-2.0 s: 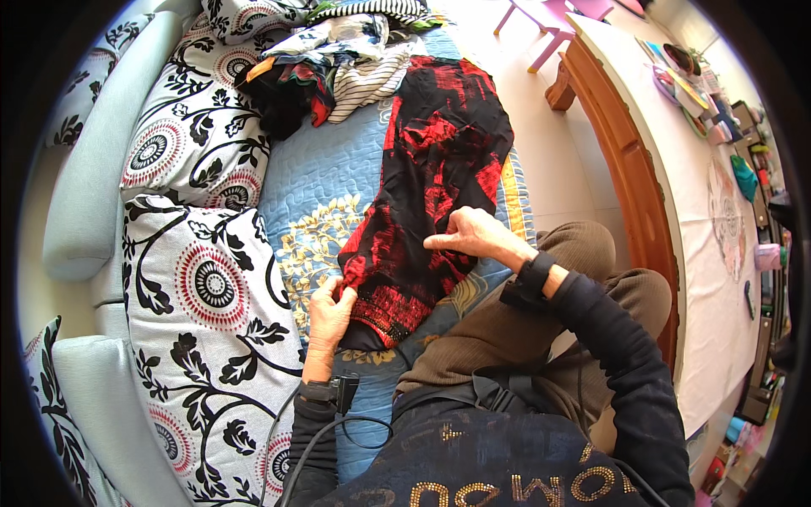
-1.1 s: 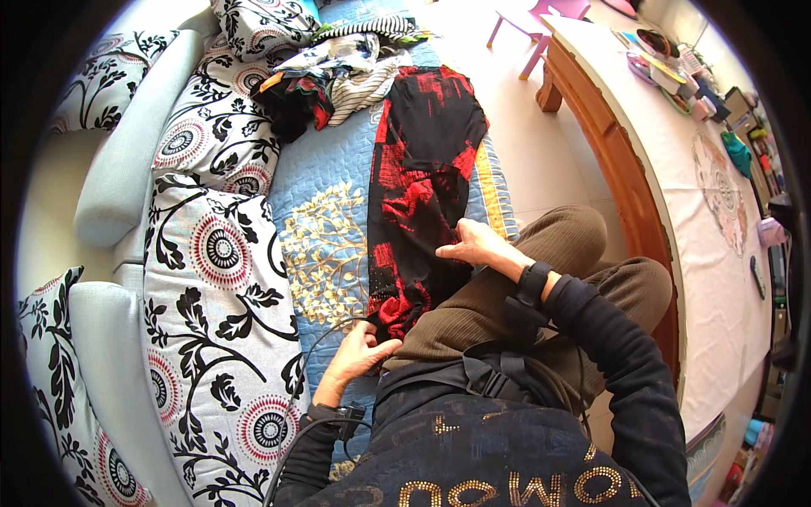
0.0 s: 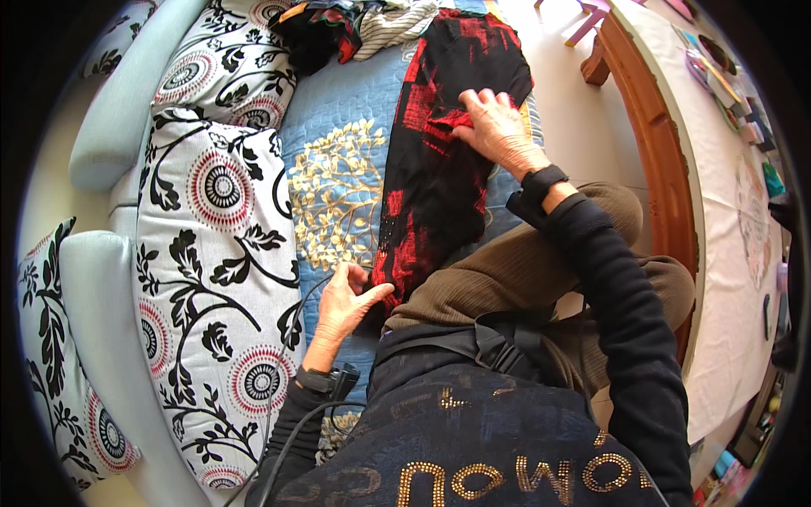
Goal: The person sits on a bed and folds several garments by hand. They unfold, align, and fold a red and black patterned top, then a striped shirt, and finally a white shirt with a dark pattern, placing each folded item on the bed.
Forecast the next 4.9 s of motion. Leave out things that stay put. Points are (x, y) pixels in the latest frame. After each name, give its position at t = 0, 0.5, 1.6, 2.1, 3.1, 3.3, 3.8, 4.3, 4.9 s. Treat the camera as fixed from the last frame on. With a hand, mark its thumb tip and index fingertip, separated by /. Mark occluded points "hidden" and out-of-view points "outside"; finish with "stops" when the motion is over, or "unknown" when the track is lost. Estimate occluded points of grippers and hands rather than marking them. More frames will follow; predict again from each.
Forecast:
red and black patterned top: (444, 155) (450, 146) (451, 120) (452, 119) (446, 91) (456, 84) (466, 104) (469, 95) (449, 79)
left hand: (391, 291)/(361, 276) (401, 275)/(404, 258) (372, 93)/(368, 102) (382, 149)/(389, 147) (420, 46)/(429, 42) (392, 12)/(401, 9) (398, 22)/(413, 20) (388, 16)/(406, 18) (347, 26)/(363, 19)
right hand: (463, 132)/(465, 103) (478, 163)/(444, 147) (448, 211)/(460, 179) (446, 187)/(464, 153) (489, 133)/(493, 80) (555, 136)/(556, 111) (562, 131)/(542, 121) (570, 86)/(558, 68) (526, 72)/(528, 37)

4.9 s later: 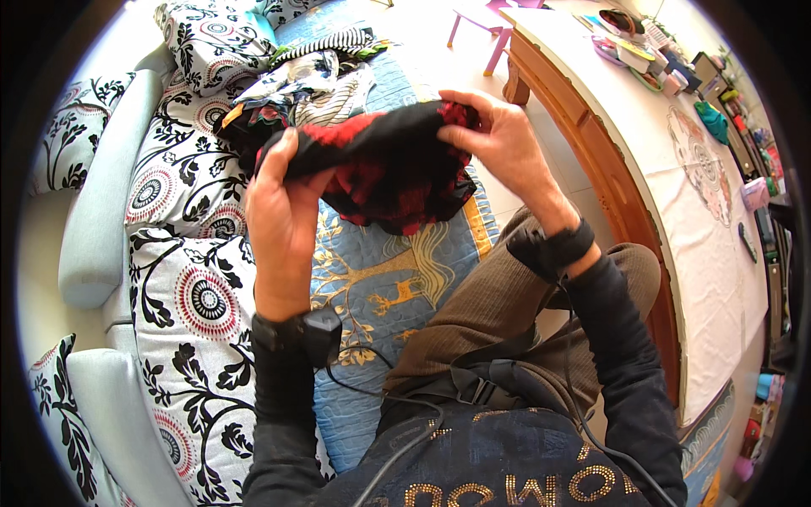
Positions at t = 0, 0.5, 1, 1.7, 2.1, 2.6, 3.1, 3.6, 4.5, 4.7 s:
red and black patterned top: (380, 162) (384, 176) (348, 37) (381, 213) (380, 216) (382, 223) (378, 217) (385, 216) (436, 220) (444, 203)
left hand: (281, 142)/(293, 131) (297, 168)/(274, 161) (235, 16)/(239, 7) (351, 314)/(346, 315) (353, 279)/(321, 251) (317, 295)/(294, 276) (317, 293)/(294, 275) (337, 174)/(340, 162) (382, 172)/(390, 158) (355, 152)/(359, 141)
right hand: (444, 136)/(438, 102) (442, 129)/(442, 118) outside (460, 259)/(457, 250) (432, 272)/(425, 259) (387, 156)/(392, 139) (357, 160)/(356, 151) (416, 220)/(420, 207) (558, 187)/(557, 176) (599, 138)/(595, 134)

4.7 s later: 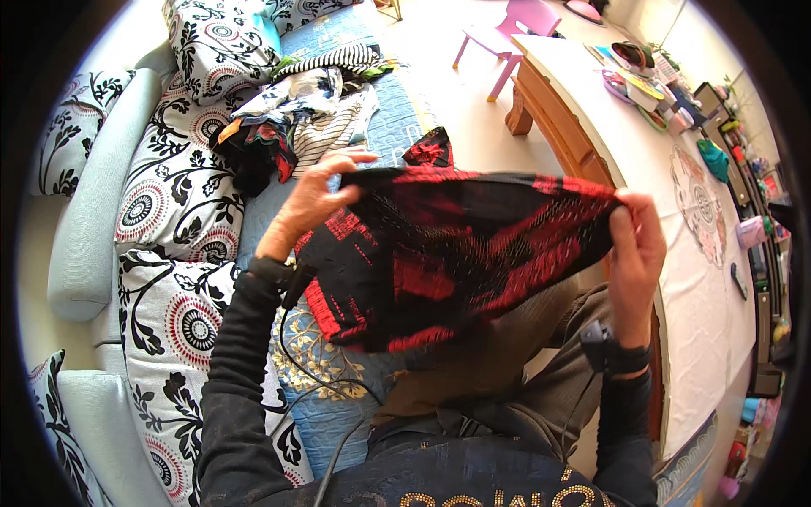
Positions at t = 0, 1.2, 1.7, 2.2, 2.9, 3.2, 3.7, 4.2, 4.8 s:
red and black patterned top: (444, 253) hidden (340, 108) (208, 30) (353, 245) (356, 252) (352, 253) (354, 220) (357, 215)

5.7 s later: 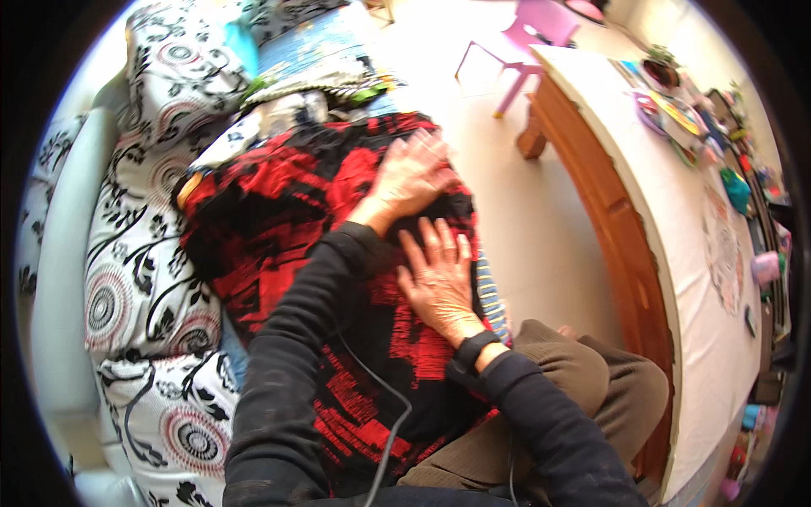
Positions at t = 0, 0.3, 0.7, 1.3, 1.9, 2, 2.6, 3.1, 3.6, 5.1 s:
red and black patterned top: (361, 285) (335, 300) (343, 306) (351, 329) (357, 307) (367, 312) (357, 265) (379, 314) (353, 320) (341, 354)
left hand: (452, 182)/(443, 142) (435, 176)/(415, 133) (242, 306)/(223, 301) (314, 395)/(290, 367) (362, 328)/(332, 293) (402, 258)/(376, 229) (441, 154)/(427, 140) (382, 104)/(390, 105) (288, 166)/(304, 164) (349, 336)/(366, 318)
right hand: (403, 269)/(408, 230) (408, 266)/(410, 228) (405, 263)/(407, 227) (400, 258)/(404, 222) (475, 236)/(476, 233) (470, 264)/(471, 254) (474, 359)/(486, 334) (495, 346)/(497, 345) (445, 398)/(450, 387) (500, 398)/(474, 367)

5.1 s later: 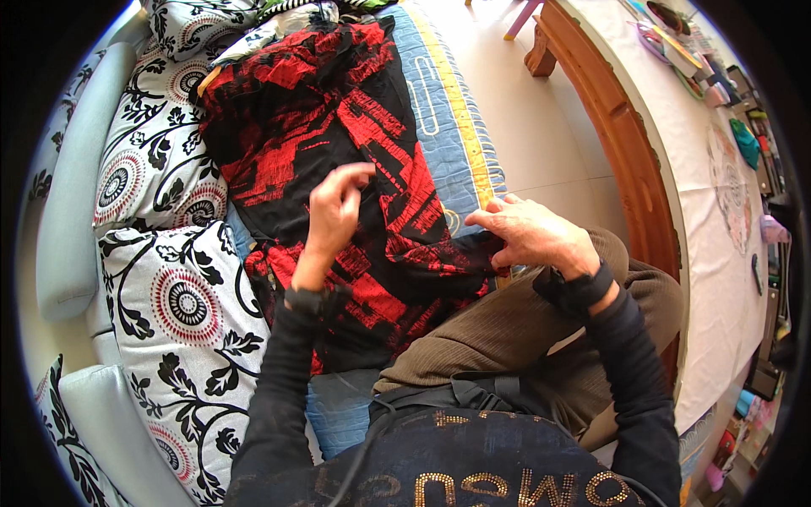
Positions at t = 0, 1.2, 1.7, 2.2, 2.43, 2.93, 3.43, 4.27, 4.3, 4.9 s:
left hand: (351, 192)/(368, 171) (403, 242)/(389, 239) (386, 223)/(378, 227) (370, 192)/(365, 191) (364, 185)/(350, 177) (343, 144)/(337, 140) (366, 146)/(358, 139) (323, 118)/(332, 113) (328, 116)/(336, 112) (329, 126)/(320, 112)
right hand: (501, 260)/(474, 223) (414, 127)/(410, 139) (358, 121)/(350, 119) (404, 142)/(416, 144) (397, 163)/(407, 160) (394, 158)/(399, 152) (396, 160)/(398, 151) (383, 123)/(386, 112) (385, 124)/(390, 109) (409, 114)/(412, 96)

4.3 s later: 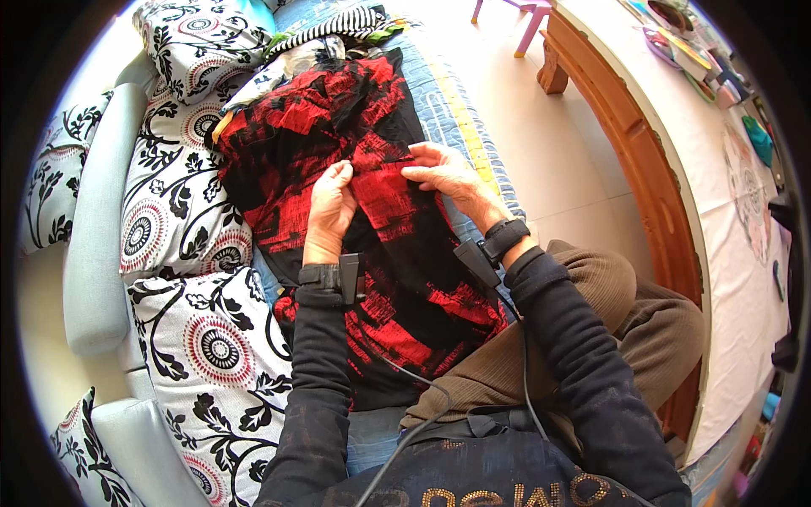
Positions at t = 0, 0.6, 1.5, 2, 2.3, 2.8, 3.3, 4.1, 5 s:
red and black patterned top: (361, 226) (362, 227) (357, 242) (359, 239) (360, 255) (361, 233) (357, 249) (354, 246) (354, 218)
left hand: (344, 161)/(353, 156) (346, 170)/(337, 158) (428, 348)/(403, 305) (424, 344)/(406, 307) (418, 350)/(400, 314) (361, 368)/(347, 367) (343, 393)/(334, 393) (307, 385)/(300, 381) (269, 189)/(254, 207)
right hand: (402, 170)/(406, 151) (425, 155)/(427, 136) (412, 186)/(399, 163) (417, 198)/(397, 174) (414, 184)/(402, 165) (376, 308)/(370, 302) (381, 384)/(369, 373) (351, 368)/(345, 345) (340, 402)/(327, 402)

